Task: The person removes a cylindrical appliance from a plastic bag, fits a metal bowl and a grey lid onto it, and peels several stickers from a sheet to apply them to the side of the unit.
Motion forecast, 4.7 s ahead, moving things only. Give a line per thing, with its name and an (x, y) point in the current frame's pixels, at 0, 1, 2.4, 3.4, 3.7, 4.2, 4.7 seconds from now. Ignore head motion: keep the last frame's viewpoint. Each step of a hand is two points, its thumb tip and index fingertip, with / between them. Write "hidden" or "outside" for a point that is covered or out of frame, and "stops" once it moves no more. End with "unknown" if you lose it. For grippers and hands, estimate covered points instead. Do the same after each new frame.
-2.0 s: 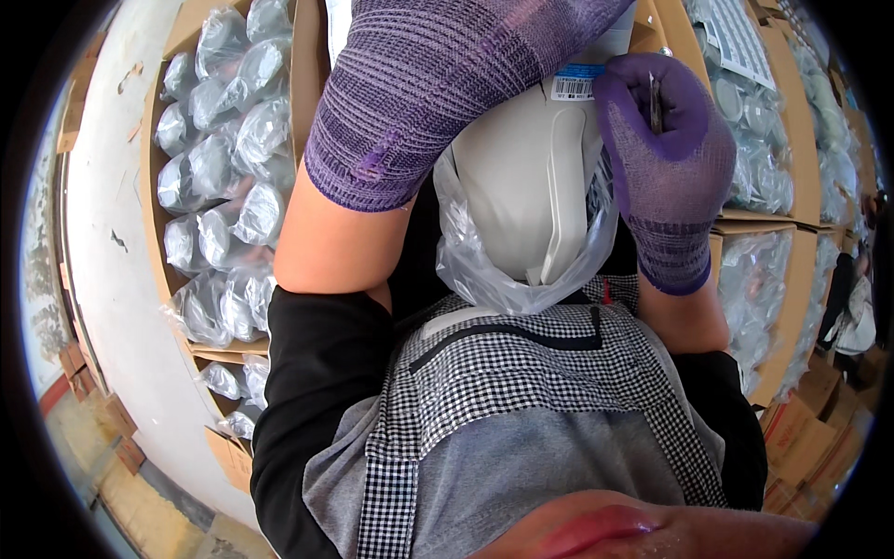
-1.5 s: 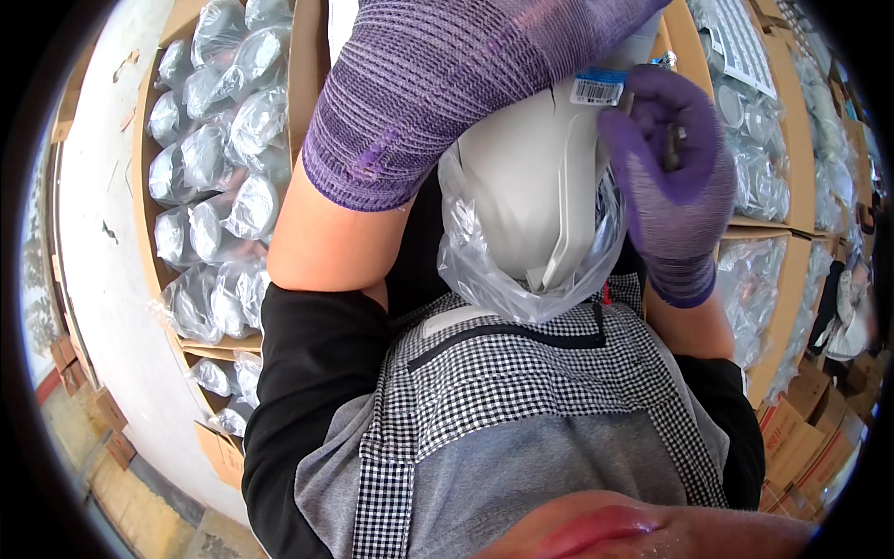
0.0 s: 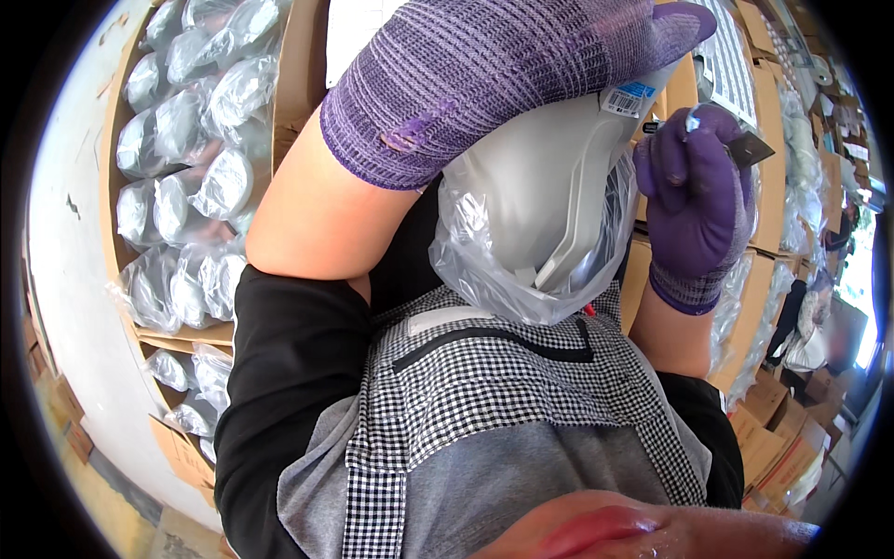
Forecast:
grey cylindrical appliance: (545, 168) (554, 146) (573, 124) (610, 140) (600, 137) (612, 137) (583, 127)
clear plastic bag: (510, 291) (508, 294) (525, 305) (525, 283) (525, 282) (526, 285) (511, 293)
small blue barcode sticker: (627, 99) (650, 103) (669, 132) (683, 135) (694, 146) (709, 164) (717, 156)
small metal scraper blade: (747, 148) (728, 148) hidden hidden hidden hidden hidden
left hand: (717, 24)/(588, 36) (690, 0)/outside (567, 183)/(559, 162) (687, 8)/outside outside outside outside
right hand: (699, 137)/(684, 121) (756, 139)/(714, 93) (654, 144)/(736, 64) (723, 157)/(728, 141) (710, 153)/(691, 128) (734, 188)/(733, 167) (718, 164)/(718, 137)

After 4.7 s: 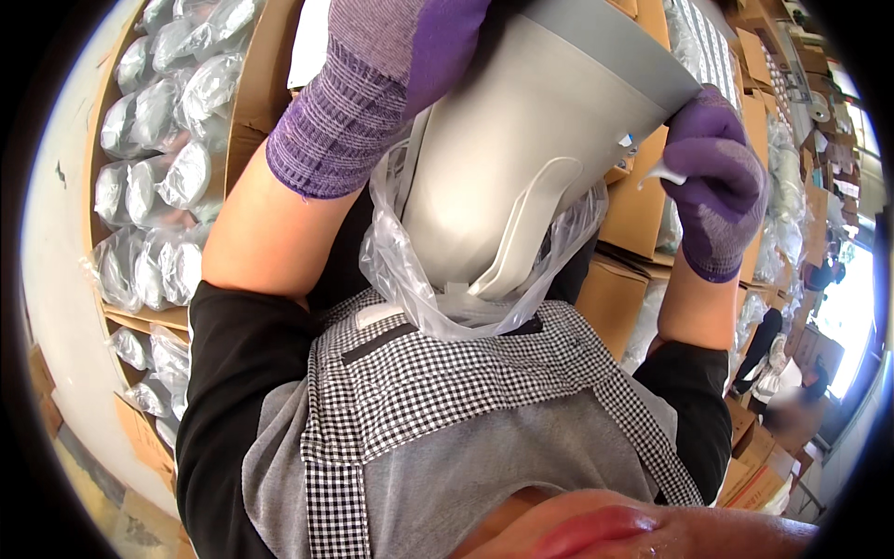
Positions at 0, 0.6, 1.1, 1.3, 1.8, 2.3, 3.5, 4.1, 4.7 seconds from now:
grey cylindrical appliance: (528, 140) (518, 160) (510, 165) (538, 144) (551, 119) (542, 117) (551, 110) stops
clear plastic bag: (440, 305) (433, 305) (431, 313) (428, 315) (423, 296) (410, 264) (398, 215) stops
small metal scraper blade: hidden hidden (705, 103) hidden hidden hidden hidden hidden outside
right hand: (664, 183)/(664, 152) (652, 169)/(631, 134) (715, 104)/(703, 87) (640, 81)/(641, 78) (634, 68)/(639, 59) (622, 5)/outside outside outside outside

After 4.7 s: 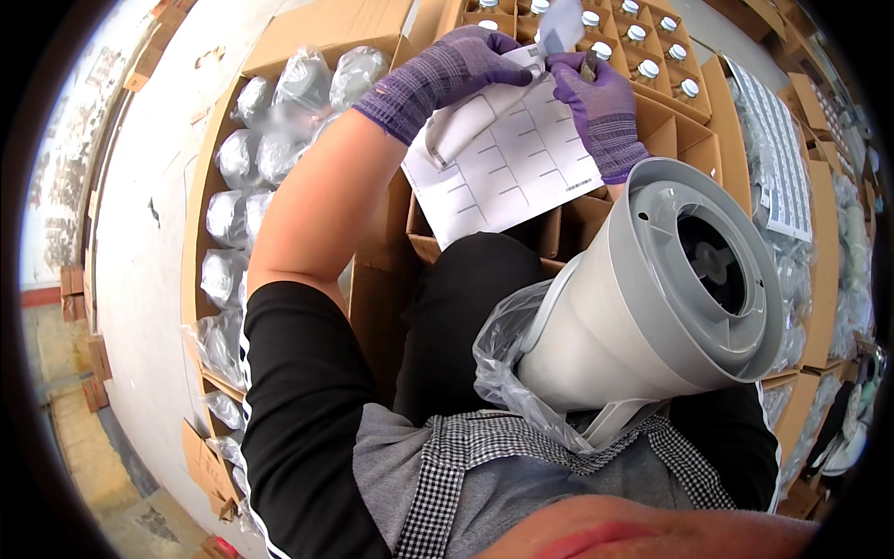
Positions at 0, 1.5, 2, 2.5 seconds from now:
grey cylindrical appliance: (645, 300) (645, 300) (610, 342) (601, 341)
clear plastic bag: (506, 363) (506, 363) (544, 399) (533, 395)
small metal scraper blade: (590, 64) (859, 361) (747, 389) (742, 365)
white and grey product label: (562, 25) (801, 276) (675, 378) (673, 362)
left hand: (531, 82)/(518, 63) (778, 258)/(760, 229) (654, 397)/(652, 378) (675, 392)/(649, 379)
right hand: (549, 67)/(551, 65) (825, 338)/(873, 278) (708, 366)/(709, 363) (712, 346)/(710, 357)

